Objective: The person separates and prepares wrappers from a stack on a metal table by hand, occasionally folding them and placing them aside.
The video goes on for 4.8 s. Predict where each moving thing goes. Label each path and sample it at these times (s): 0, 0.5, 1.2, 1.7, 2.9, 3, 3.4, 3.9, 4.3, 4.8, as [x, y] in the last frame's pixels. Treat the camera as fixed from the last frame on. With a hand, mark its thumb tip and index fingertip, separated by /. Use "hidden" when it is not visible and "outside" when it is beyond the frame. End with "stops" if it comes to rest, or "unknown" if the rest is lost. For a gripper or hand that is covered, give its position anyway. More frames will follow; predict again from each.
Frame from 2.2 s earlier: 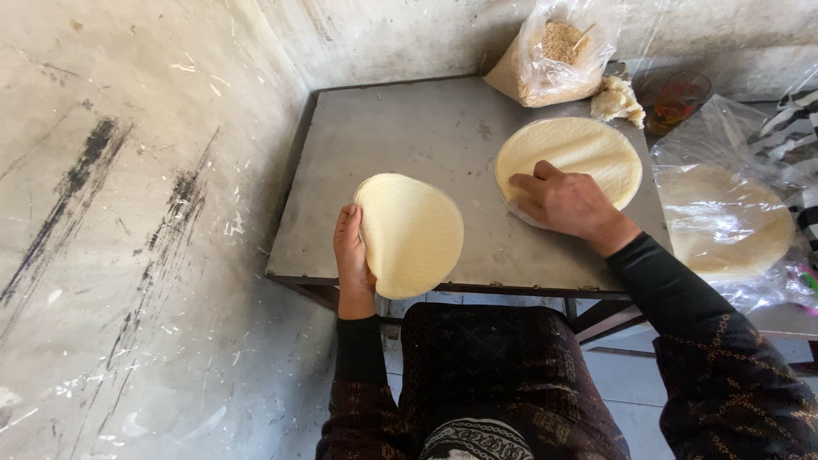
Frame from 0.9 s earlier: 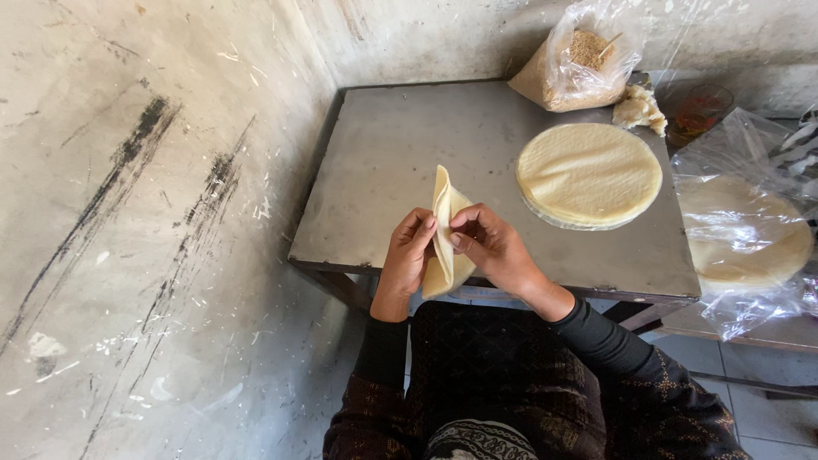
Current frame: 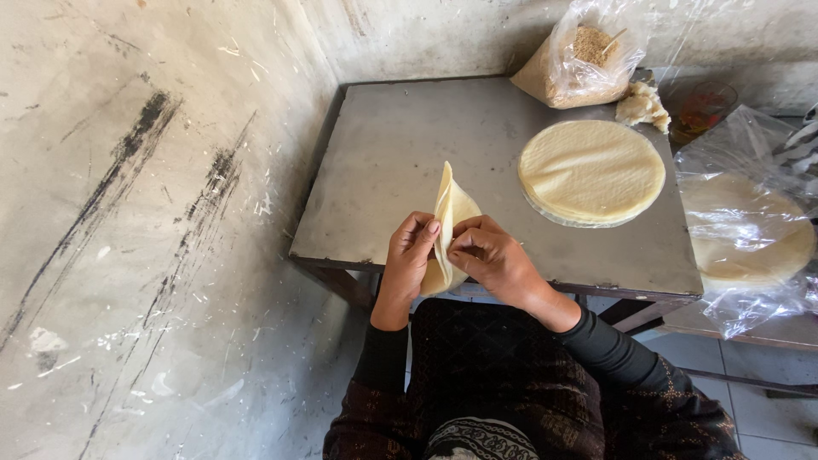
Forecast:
bunch of thin round wrappers: [449, 227] [446, 225] [447, 219] [445, 218] [424, 216] [418, 214] [412, 212] [415, 211] [415, 210] [430, 204]
thin round wrapper: hidden hidden hidden hidden [662, 226] [688, 226] [657, 111] [597, 159] [594, 156] [593, 163]
left hand: [434, 223]/[441, 226] [439, 253]/[429, 234] [444, 247]/[437, 243] [431, 218]/[419, 220] [368, 176]/[380, 180] [364, 175]/[377, 181] [364, 174]/[374, 182] [368, 175]/[377, 183] [372, 180]/[382, 183] [413, 204]/[421, 208]
right hand: [452, 257]/[451, 255] [450, 250]/[452, 251] [441, 235]/[449, 222] [434, 242]/[432, 238] [758, 182]/[745, 176] [781, 182]/[768, 174] [616, 134]/[613, 115] [557, 178]/[549, 167] [534, 205]/[545, 179] [436, 234]/[434, 210]

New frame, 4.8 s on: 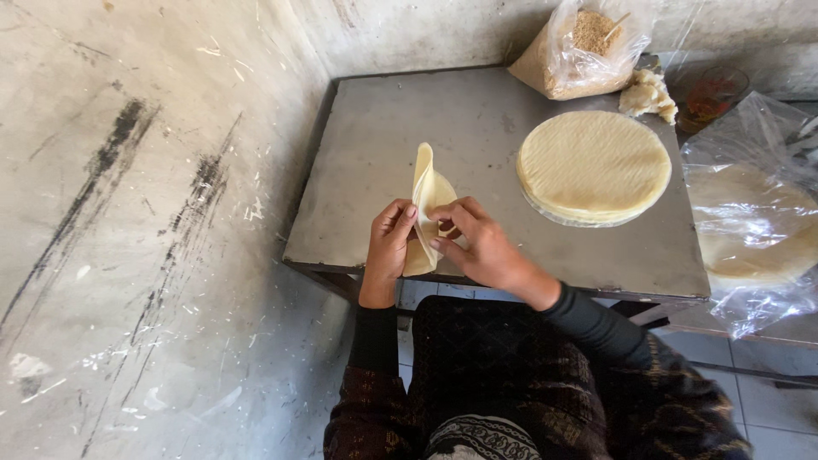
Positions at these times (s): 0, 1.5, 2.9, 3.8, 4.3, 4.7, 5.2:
bunch of thin round wrappers: [427, 210] [414, 224] [416, 225] [418, 224] [431, 226] [443, 230] [446, 225]
thin round wrapper: hidden [436, 233] [810, 103] [592, 163] [598, 179] stops
left hand: [410, 209]/[418, 213] [409, 215]/[415, 226] [363, 190]/[378, 185] [367, 194]/[379, 192] [404, 206]/[413, 206] [441, 229]/[446, 229] [454, 238]/[453, 240]
right hand: [433, 242]/[431, 218] [455, 220]/[448, 222] [770, 87]/[767, 71] [535, 196]/[553, 191] [532, 179]/[530, 177] [462, 241]/[461, 226] [461, 261]/[463, 237]

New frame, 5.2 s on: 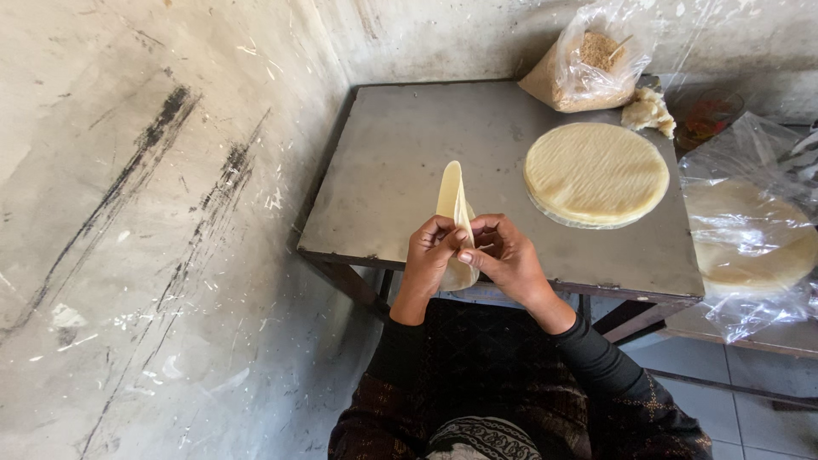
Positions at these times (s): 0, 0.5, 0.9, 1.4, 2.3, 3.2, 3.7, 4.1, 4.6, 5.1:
bunch of thin round wrappers: [455, 217] [447, 221] [450, 217] [445, 204] [429, 210] [443, 207] [443, 205] stops
thin round wrapper: hidden [474, 229] [473, 224] [560, 206] [597, 166] stops
left hand: [462, 231]/[461, 233] [437, 215]/[439, 218] [447, 193]/[456, 198] [406, 172]/[411, 176] [383, 179]/[390, 179] [415, 189]/[423, 182] [440, 213]/[439, 207] [440, 214]/[440, 212] [442, 218]/[446, 208] [443, 209]/[440, 208]
right hand: [468, 251]/[471, 229] [485, 226]/[480, 227] [477, 201]/[474, 204] [636, 171]/[629, 182] [549, 181]/[552, 177] [497, 192]/[500, 185] [452, 202]/[453, 192] [454, 207]/[457, 201] [449, 216]/[454, 207] [459, 209]/[460, 210]

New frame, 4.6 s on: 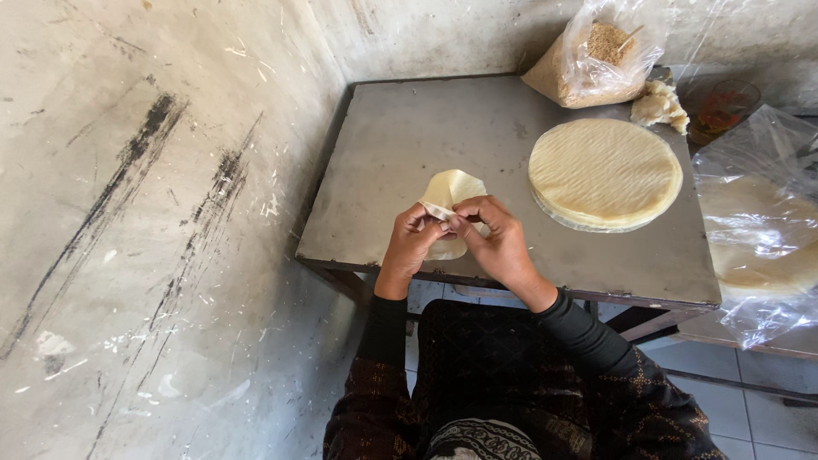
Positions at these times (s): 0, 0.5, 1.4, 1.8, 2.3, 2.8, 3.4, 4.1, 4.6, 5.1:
bunch of thin round wrappers: [452, 207] [449, 205] [454, 231] [441, 246] [447, 217] [460, 227] [449, 226] [449, 224] [449, 227] [454, 221]
thin round wrapper: hidden hidden [489, 237] [501, 262] [553, 223] [634, 236] [610, 167] stops
left hand: [445, 223]/[449, 213] [445, 215]/[443, 213] [447, 196]/[451, 196] [432, 193]/[438, 194] [417, 181]/[423, 187] [408, 186]/[414, 191] [403, 188]/[409, 189] [404, 188]/[412, 189] [403, 189]/[411, 191] [448, 183]/[451, 181]
right hand: [453, 223]/[457, 214] [463, 214]/[464, 216] [491, 192]/[488, 196] [490, 231]/[488, 213] [598, 175]/[585, 184] [752, 197]/[737, 192] [566, 171]/[567, 165] [550, 187]/[555, 177] [593, 162]/[586, 152] [557, 214]/[550, 167]

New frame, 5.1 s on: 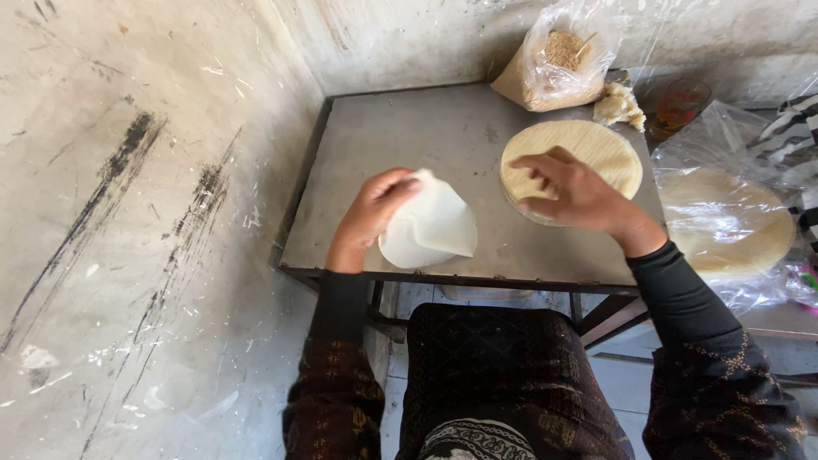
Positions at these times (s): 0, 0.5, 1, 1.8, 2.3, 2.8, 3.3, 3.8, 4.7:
bunch of thin round wrappers: [428, 224] [494, 225] [560, 187] [568, 166] [564, 172] [564, 173] stops
left hand: [419, 187]/[422, 186] [486, 218]/[491, 192] [514, 139]/[512, 139] [528, 133]/[521, 128] [519, 145]/[512, 136] [518, 141]/[509, 137] [526, 157]/[498, 149] [527, 158]/[500, 142] [528, 156]/[503, 134]
right hand: [522, 211]/[514, 168] [547, 197]/[540, 184] [598, 129]/[601, 128] [609, 125]/[616, 123] [601, 139]/[610, 133] [618, 136]/[630, 122] [595, 146]/[617, 136] [592, 149]/[611, 143] [595, 146]/[609, 133]

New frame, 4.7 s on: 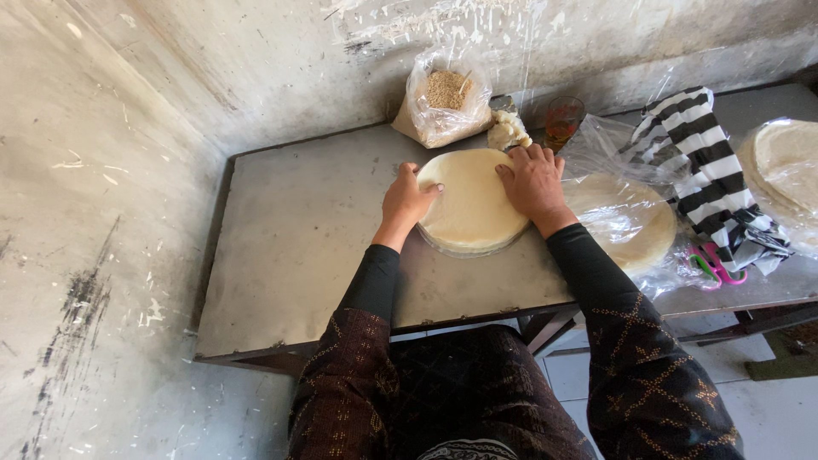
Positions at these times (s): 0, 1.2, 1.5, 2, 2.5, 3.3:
left hand: [441, 186]/[414, 167] [459, 251]/[463, 231] [461, 244]/[463, 233] [462, 248]/[464, 232] [465, 239]/[466, 230] [454, 204]/[449, 196]
right hand: [500, 169]/[510, 154] [502, 255]/[494, 239] [490, 247]/[481, 233] [500, 249]/[483, 233] [496, 247]/[483, 229] [481, 228]/[483, 215]

